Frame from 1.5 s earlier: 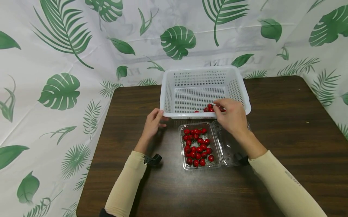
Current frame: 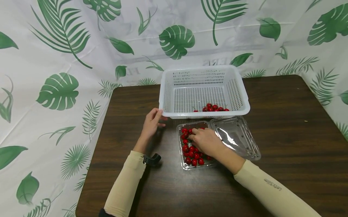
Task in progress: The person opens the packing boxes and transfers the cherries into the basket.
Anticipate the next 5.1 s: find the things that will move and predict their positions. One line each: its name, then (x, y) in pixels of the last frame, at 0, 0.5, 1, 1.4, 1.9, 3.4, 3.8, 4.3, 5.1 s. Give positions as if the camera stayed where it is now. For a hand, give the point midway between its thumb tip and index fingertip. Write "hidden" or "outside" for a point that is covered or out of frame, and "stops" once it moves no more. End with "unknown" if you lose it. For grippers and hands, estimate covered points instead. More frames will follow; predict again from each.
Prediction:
small bunch of red cherries: hidden hidden hidden (189, 142) (192, 132) (217, 103) (215, 107) hidden hidden
right hand: (193, 141) (194, 142) (196, 142) (195, 142) (198, 133) (221, 106) (219, 106) (202, 123) (194, 154)

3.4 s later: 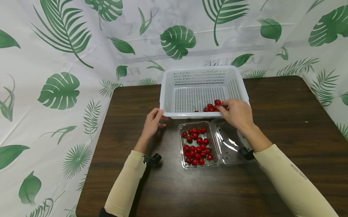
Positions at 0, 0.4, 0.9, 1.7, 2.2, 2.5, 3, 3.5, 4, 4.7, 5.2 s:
small bunch of red cherries: hidden hidden hidden hidden hidden hidden hidden (191, 149) (195, 134) (214, 102) (216, 105)
right hand: (221, 106) (220, 106) (203, 124) (194, 154) (197, 150) (198, 151) (197, 151) (192, 143) (198, 128) (221, 100) (226, 102)

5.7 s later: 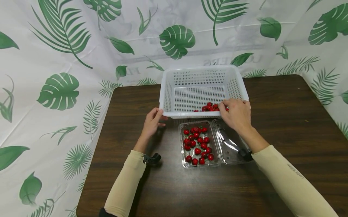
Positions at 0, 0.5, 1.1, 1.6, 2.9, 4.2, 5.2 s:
small bunch of red cherries: hidden hidden hidden hidden (193, 146) (205, 120) (214, 100)
right hand: (223, 104) (202, 125) (203, 146) (203, 146) (201, 144) (212, 125) (220, 104)

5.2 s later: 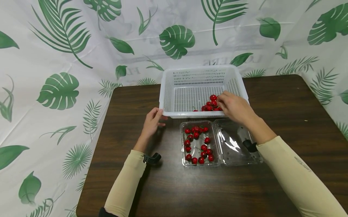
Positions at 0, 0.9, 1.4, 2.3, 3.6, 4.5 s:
small bunch of red cherries: hidden hidden hidden hidden (201, 158) (199, 143)
right hand: (220, 104) (219, 105) (219, 106) (207, 156) (209, 154) (208, 144)

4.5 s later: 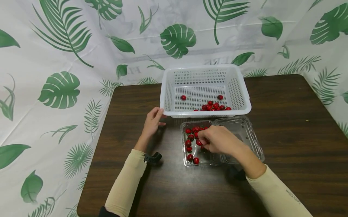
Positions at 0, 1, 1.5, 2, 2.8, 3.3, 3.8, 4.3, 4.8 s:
small bunch of red cherries: (200, 143) (213, 102) (215, 105) (214, 108) hidden hidden hidden hidden hidden
right hand: (209, 144) (220, 104) (220, 105) (218, 105) (203, 140) (204, 141) (205, 141) (208, 140) (204, 141)

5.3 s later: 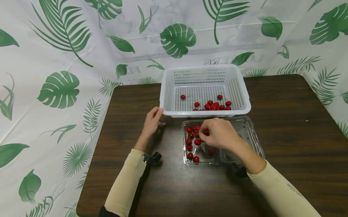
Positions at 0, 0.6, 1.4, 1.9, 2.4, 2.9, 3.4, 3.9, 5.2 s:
small bunch of red cherries: (198, 142) (202, 124) (215, 106) (216, 107) hidden hidden hidden hidden hidden
right hand: (202, 135) (209, 116) (223, 100) (222, 104) (220, 104) (201, 124) (196, 147) (193, 151) (195, 149)

